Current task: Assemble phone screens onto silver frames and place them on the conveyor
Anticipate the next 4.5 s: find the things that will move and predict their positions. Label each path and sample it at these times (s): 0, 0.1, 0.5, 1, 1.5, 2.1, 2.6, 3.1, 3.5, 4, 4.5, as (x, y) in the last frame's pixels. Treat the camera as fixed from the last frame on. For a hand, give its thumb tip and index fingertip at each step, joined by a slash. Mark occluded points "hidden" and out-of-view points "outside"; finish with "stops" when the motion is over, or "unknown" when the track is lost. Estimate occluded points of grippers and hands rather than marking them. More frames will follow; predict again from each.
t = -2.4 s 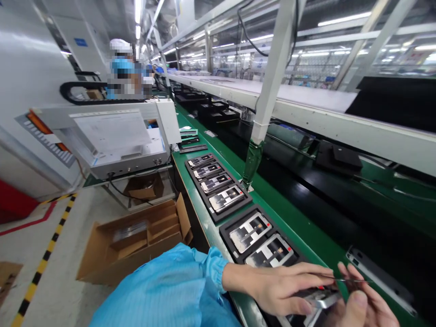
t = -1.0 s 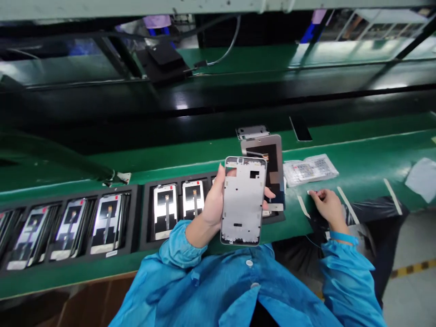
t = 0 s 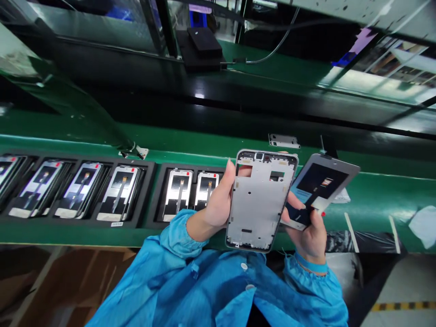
silver phone frame: (259, 201) (262, 208) (262, 210) (260, 208) (238, 174) (236, 169) (233, 167) (238, 162) (243, 165) (250, 173) (263, 187)
black phone screen: (319, 189) (320, 190) (322, 192) (319, 190) (305, 188) (329, 193) (325, 193) (298, 192) (279, 192) (284, 187) (270, 179)
left hand: (232, 156)/(285, 165) (229, 164)/(278, 162) (229, 166)/(286, 173) (222, 161)/(289, 152) (206, 138)/(242, 126) (203, 138)/(245, 128) (197, 138)/(241, 124) (203, 135)/(232, 117) (221, 137)/(236, 116) (242, 160)/(243, 132) (263, 181)/(269, 151)

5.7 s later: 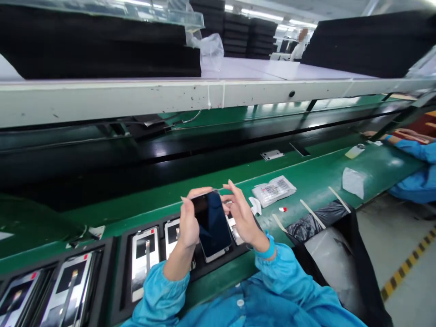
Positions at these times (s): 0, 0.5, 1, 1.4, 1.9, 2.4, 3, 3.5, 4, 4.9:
silver phone frame: (213, 226) (219, 240) (220, 238) (207, 218) (229, 199) (244, 185) (245, 182) (250, 183) (260, 216) (249, 177)
black phone screen: (213, 225) (219, 240) (220, 238) (207, 218) (229, 199) (244, 185) (245, 182) (250, 183) (260, 216) (249, 177)
small white wiping cloth: (255, 205) (255, 205) (255, 205) (255, 205) (255, 205) hidden hidden hidden hidden (266, 210)
left hand: (187, 195)/(211, 191) (209, 205)/(230, 203) (217, 205)/(233, 205) (178, 180)/(205, 179) (196, 161)/(220, 162) (198, 156)/(217, 155) (211, 152)/(229, 148) (215, 155)/(239, 151) (263, 181)/(274, 193) (199, 163)/(209, 146)
right hand: (227, 208)/(222, 187) (233, 204)/(220, 214) (230, 200)/(233, 220) (234, 237)/(241, 250) (241, 233)/(240, 248) (235, 221)/(238, 241) (276, 203)/(271, 231) (283, 200)/(268, 217) (277, 199)/(266, 210) (258, 216)/(266, 220)

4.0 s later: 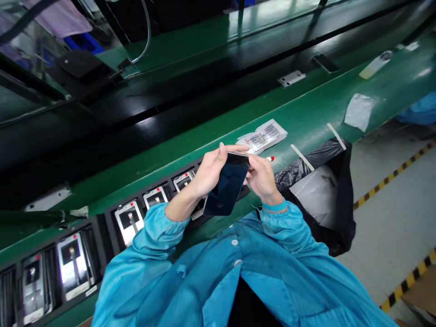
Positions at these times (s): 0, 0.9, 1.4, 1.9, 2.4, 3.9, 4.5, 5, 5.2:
silver phone frame: (227, 184) (197, 138) (199, 142) hidden (192, 126) (184, 126) stops
black phone screen: (227, 184) (197, 138) (199, 142) hidden (192, 126) (184, 126) stops
silver phone frame: (292, 78) (292, 78) (292, 78) (292, 78) (292, 78) (349, 15) (165, 208) (179, 181) (180, 183)
black phone screen: (217, 185) (217, 185) (217, 185) (217, 185) (217, 185) (217, 185) (217, 185) (209, 171) (211, 179)
small white wiping cloth: hidden (237, 175) (226, 186) (243, 166) (242, 162) stops
left hand: (227, 140)/(248, 151) (121, 130)/(142, 97) (125, 139)/(144, 103) (149, 109)/(171, 99) (171, 107)/(174, 114) (285, 63)/(275, 55) (120, 201)/(149, 184) (149, 158)/(185, 149) (149, 159)/(184, 151)
right hand: (249, 159)/(241, 171) (226, 184)/(237, 185) (230, 180)/(230, 189) (241, 170)/(246, 161) (213, 189)/(222, 172) unknown

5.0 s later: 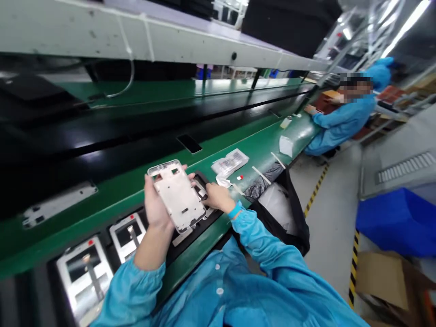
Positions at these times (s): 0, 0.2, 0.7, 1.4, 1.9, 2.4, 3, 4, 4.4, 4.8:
silver phone frame: (177, 195) (180, 197) (213, 203) (227, 208) (221, 205) (194, 193) (183, 201) (177, 219) (147, 232) (102, 231)
black phone screen: (200, 188) (206, 190) (214, 173) (219, 186) (227, 177) (189, 164) (188, 168) (192, 179) (220, 194) (220, 193)
left hand: (145, 176)/(181, 167) (148, 175)/(182, 168) (206, 205)/(217, 180) (235, 226)/(231, 193) (225, 218)/(225, 182) (175, 190)/(190, 166) (164, 180)/(195, 181) (151, 192)/(201, 196) (102, 207)/(181, 172) (72, 202)/(135, 174)
right hand: (204, 202)/(208, 192) (205, 189)/(211, 192) (227, 187)/(224, 173) (241, 177)/(240, 176) (240, 178)/(239, 181) (245, 178)/(248, 181) (242, 180)/(247, 182) (206, 204)/(210, 218) (234, 194)/(219, 196) (230, 199)/(217, 193)

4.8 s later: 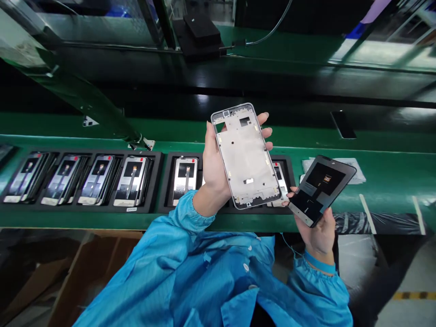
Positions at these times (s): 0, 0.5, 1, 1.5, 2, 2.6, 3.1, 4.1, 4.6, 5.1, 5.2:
silver phone frame: (245, 156) (249, 151) (259, 151) (275, 163) (280, 167) (285, 175) (278, 169) (249, 214) (208, 220) (185, 170) (193, 166)
black phone screen: (322, 191) (311, 188) (297, 184) (306, 174) (304, 169) (290, 164) (278, 169) (248, 224) (206, 239) (185, 170) (193, 166)
left hand: (213, 116)/(265, 117) (215, 116)/(256, 103) (236, 115)/(253, 95) (271, 146)/(282, 118) (276, 154)/(280, 121) (281, 175)/(295, 133) (262, 140)/(287, 134) (300, 174)/(303, 168) (250, 140)/(263, 135) (177, 115)/(201, 110) (158, 109)/(174, 100)

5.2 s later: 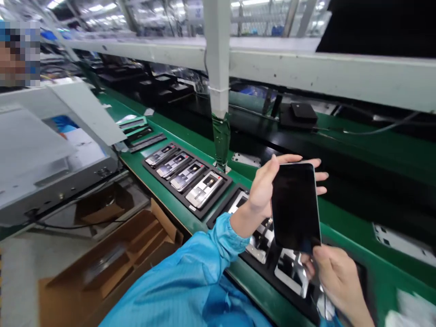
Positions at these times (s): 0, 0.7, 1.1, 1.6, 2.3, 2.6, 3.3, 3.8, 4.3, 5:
silver phone frame: (296, 207) (297, 188) (307, 188) (325, 218) (372, 203) (374, 206) (430, 234) stops
black phone screen: (296, 207) (297, 188) (307, 188) (325, 218) (372, 203) (374, 206) (430, 234) stops
silver phone frame: (403, 245) (403, 245) (403, 245) (403, 245) (403, 245) (403, 245) outside (290, 210) (294, 273) (325, 302)
black phone screen: hidden (343, 272) (343, 272) (343, 272) (343, 272) (346, 260) (350, 265) (345, 271) (354, 260) (414, 320)
left hand: (276, 155)/(296, 156) (260, 150)/(283, 145) (272, 153)/(296, 151) (302, 166)/(327, 179) (364, 174)/(357, 181) (370, 188)/(357, 184) outside (291, 180)/(306, 177) (294, 239)/(335, 248) outside/(378, 304)
right hand: (305, 244)/(304, 272) (310, 233)/(274, 247) (298, 229)/(283, 254) (341, 265)/(305, 258) (309, 252)/(335, 257) (307, 253)/(330, 254) (312, 253)/(333, 258) (343, 272)/(342, 277) (348, 265)/(360, 258) (416, 326)/(399, 323)

